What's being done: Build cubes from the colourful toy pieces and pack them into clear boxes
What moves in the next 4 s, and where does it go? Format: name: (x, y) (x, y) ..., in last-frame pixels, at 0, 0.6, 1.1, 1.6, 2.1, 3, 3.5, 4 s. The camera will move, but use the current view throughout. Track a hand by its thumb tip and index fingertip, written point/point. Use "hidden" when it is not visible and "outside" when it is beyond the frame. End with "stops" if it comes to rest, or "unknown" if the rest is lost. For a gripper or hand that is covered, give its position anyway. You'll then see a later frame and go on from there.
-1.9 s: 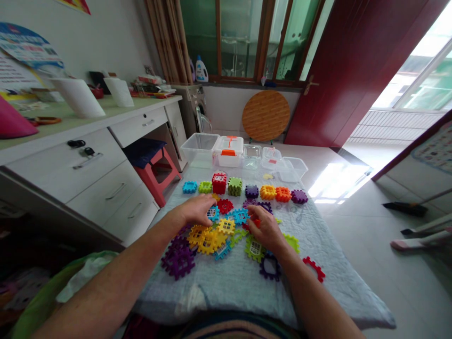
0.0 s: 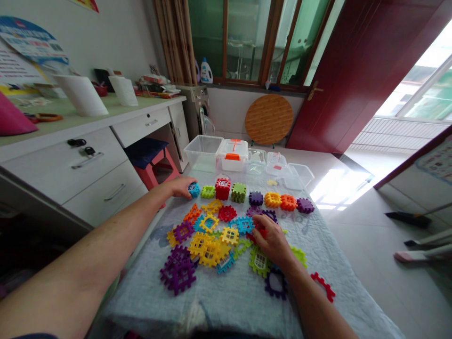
blue frame toy piece: (243, 225) (243, 225) (253, 222) (270, 237) (292, 256) stops
left hand: (190, 198)/(197, 187) (197, 196)/(200, 175) (199, 214)/(196, 207) (212, 214)/(213, 211) (224, 221)/(223, 218) (207, 220)/(207, 215) (199, 215)/(198, 212) (199, 214)/(199, 211)
right hand: (255, 230)/(251, 221) (250, 235)/(244, 224) (258, 225)/(255, 216) (253, 231)/(247, 227) (245, 243)/(243, 239) (250, 239)/(244, 226) (268, 224)/(264, 223) (273, 242)/(261, 226)

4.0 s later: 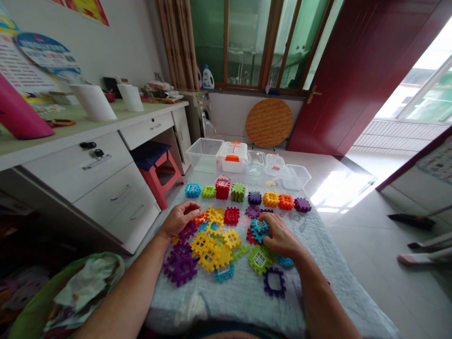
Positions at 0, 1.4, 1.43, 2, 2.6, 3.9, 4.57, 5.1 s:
blue piece with white window: (261, 227) (260, 234) (260, 234) (250, 232) (252, 231) (242, 231) stops
left hand: (200, 211)/(200, 209) (199, 211)/(199, 208) (199, 211)/(199, 208) (199, 212)/(199, 209) (201, 212)/(200, 209) (236, 242)/(244, 223) (237, 242)/(244, 222) (236, 237)/(242, 225)
right hand: (270, 238)/(258, 223) (270, 244)/(254, 226) (270, 244)/(254, 226) (258, 242)/(247, 224) (254, 240)/(250, 225) (246, 243)/(240, 221) (245, 242)/(240, 220) (246, 239)/(241, 217)

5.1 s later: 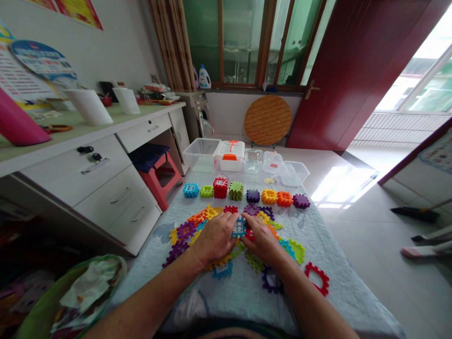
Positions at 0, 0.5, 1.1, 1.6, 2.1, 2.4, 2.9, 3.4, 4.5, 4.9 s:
blue piece with white window: (239, 227) (196, 196) (189, 183) (189, 183) (190, 185) stops
solid yellow toy piece: (221, 253) (221, 253) (221, 253) (221, 253) (221, 253) (221, 253) (221, 253) (221, 253) (222, 252) (254, 221)
left hand: (233, 236)/(240, 224) (197, 206)/(199, 190) (183, 191)/(190, 181) (184, 191)/(192, 182) (186, 195)/(193, 183) (188, 195)/(195, 183) (198, 213)/(198, 203) (208, 218)/(209, 211) (192, 208)/(193, 205) (193, 209)/(194, 206)
right hand: (244, 237)/(239, 215) (247, 233)/(243, 213) (248, 233)/(244, 214) (249, 232)/(244, 214) (249, 233)/(244, 214) (249, 231)/(244, 213) (244, 237)/(236, 229) (240, 237)/(235, 240) (222, 267)/(217, 246) (250, 227)/(253, 211)

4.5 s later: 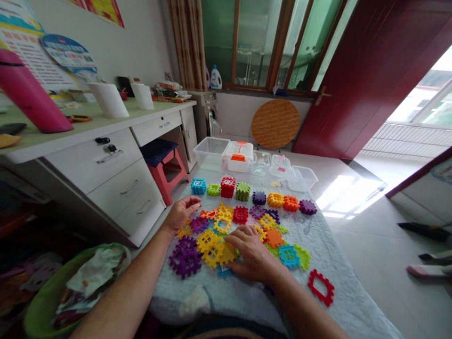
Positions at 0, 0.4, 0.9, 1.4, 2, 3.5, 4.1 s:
solid yellow toy piece: (229, 250) (261, 223) (257, 233) (257, 232) (258, 233) (276, 197) (277, 196)
right hand: (229, 265)/(224, 244) (257, 228)/(261, 213) (252, 239)/(261, 231) (252, 238)/(260, 230) (254, 239)/(261, 229) (279, 202)/(276, 192) (265, 221)/(261, 218)

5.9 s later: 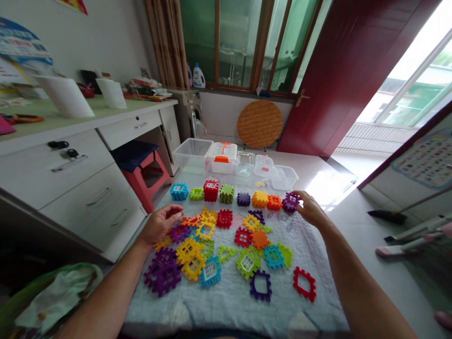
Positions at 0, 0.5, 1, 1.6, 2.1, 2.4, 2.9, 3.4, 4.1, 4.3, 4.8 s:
purple gear-edged toy piece: (162, 272) (162, 272) (162, 272) (162, 272) (162, 272) (166, 275) (175, 252) (180, 238) (186, 239) (189, 239) (194, 238)
yellow window toy piece: (194, 266) (194, 266) (194, 266) (194, 266) (194, 266) (194, 266) (194, 266) (194, 266) (203, 271) (206, 272) (212, 273)
left hand: (183, 215)/(183, 210) (183, 215)/(182, 211) (183, 215)/(182, 211) (184, 216)/(184, 212) (182, 231)/(184, 215) (164, 308)/(180, 238) (168, 268)/(183, 234) (176, 249)/(183, 229) (183, 250)/(188, 230) (185, 252)/(191, 231) (190, 249)/(196, 229)
right hand: (298, 205)/(290, 194) (298, 206)/(289, 198) (299, 207)/(288, 195) (239, 250)/(231, 240) (238, 243)/(232, 241) stops

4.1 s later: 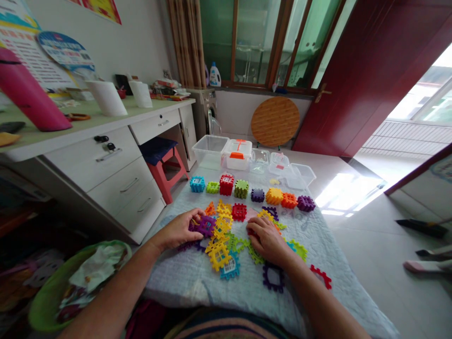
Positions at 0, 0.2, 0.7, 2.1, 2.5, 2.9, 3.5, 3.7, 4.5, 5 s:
purple gear-edged toy piece: (204, 226) (207, 227) (212, 226) (236, 226) (244, 224) (240, 222) (242, 223) (248, 220) (259, 225) (256, 225)
purple frame toy piece: hidden hidden (206, 242) hidden hidden (217, 249) stops
yellow window toy piece: (220, 256) (222, 257) (228, 259) (233, 259) hidden hidden hidden hidden hidden hidden
left hand: (202, 235)/(206, 219) (203, 238)/(209, 220) (209, 235)/(213, 218) (230, 280)/(236, 225) (237, 258)/(238, 220) (233, 237)/(236, 214) (210, 205)/(208, 202) stops
right hand: (252, 235)/(246, 233) (252, 235)/(246, 233) (252, 235)/(246, 233) (248, 237)/(242, 226) (250, 229)/(242, 219) (250, 229)/(244, 229) (250, 231)/(244, 228) (253, 224)/(249, 223) (256, 235)/(260, 211) (258, 235)/(254, 218)

